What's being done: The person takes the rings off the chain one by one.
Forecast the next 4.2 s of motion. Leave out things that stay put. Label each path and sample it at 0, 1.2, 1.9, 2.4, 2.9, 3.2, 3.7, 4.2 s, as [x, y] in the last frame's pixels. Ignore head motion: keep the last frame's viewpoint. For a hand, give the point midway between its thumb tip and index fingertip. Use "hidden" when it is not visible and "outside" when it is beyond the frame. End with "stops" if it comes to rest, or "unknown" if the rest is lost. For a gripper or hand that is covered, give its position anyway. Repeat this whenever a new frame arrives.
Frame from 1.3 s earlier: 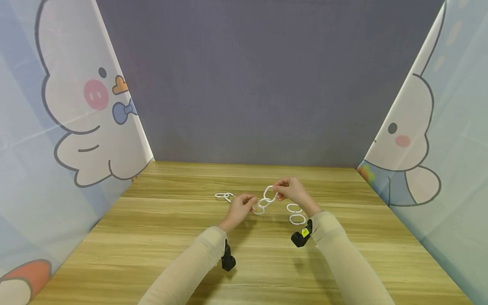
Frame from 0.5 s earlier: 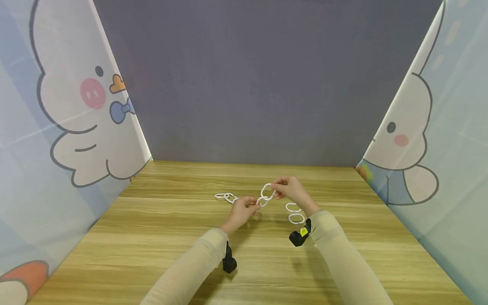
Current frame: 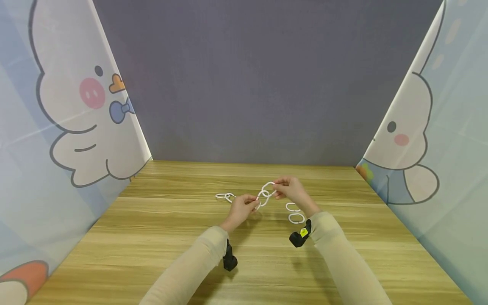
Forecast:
white oval plastic ring: [268, 189] [260, 188] [260, 187] [269, 182] [276, 179] [280, 177] [288, 176] [295, 174]
right hand: [273, 188] [266, 193] [267, 190] [277, 185] [284, 181] [288, 180] [296, 178] [303, 177]

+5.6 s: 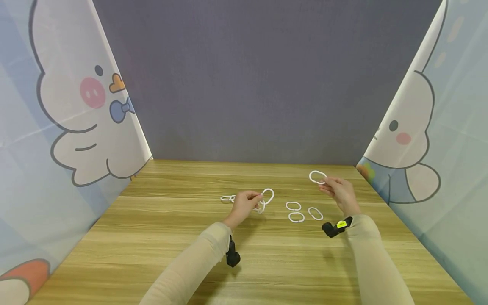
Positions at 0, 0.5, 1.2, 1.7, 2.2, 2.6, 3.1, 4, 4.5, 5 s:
white oval plastic ring: [318, 177] [325, 184] [327, 194] [328, 200] [328, 204] [327, 208] stops
right hand: [328, 181] [334, 186] [335, 197] [336, 204] [336, 208] [337, 212] [339, 218] [340, 203] [332, 188] [323, 179]

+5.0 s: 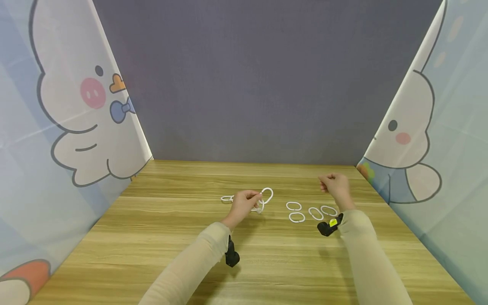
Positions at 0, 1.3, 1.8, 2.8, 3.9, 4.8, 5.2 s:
right hand: [324, 179] [295, 175] [283, 182] [271, 192] [271, 189] [272, 190] [271, 195]

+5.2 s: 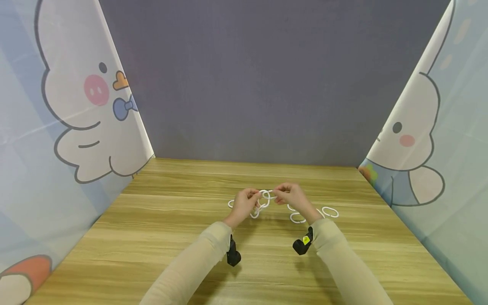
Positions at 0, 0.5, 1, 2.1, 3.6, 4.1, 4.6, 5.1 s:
white oval plastic ring: [269, 195] [269, 198] [268, 200] [267, 201] [273, 196] [276, 194] [280, 192] [284, 190]
right hand: [273, 195] [271, 198] [270, 199] [270, 198] [277, 194] [279, 192] [283, 190] [288, 188]

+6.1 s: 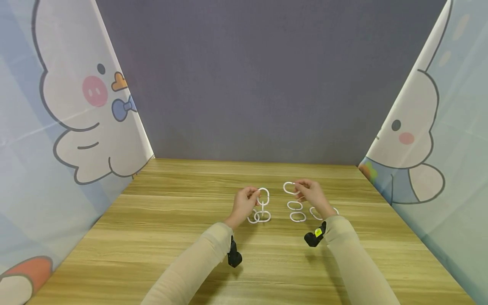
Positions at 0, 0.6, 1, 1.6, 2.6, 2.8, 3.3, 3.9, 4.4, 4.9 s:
white oval plastic ring: [291, 188] [297, 189] [301, 190] [303, 192] [306, 198] stops
right hand: [296, 186] [303, 187] [307, 189] [308, 191] [312, 197] [311, 198] [312, 199] [314, 199] [317, 199] [316, 194]

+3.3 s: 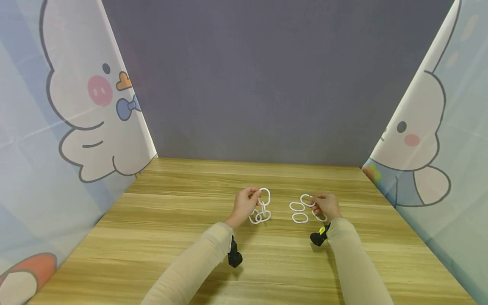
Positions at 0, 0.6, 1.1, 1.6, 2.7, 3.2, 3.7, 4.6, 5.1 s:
right hand: [315, 201] [317, 201] [320, 200] [319, 195] [307, 181] [298, 177] [291, 175] [278, 178] [274, 181]

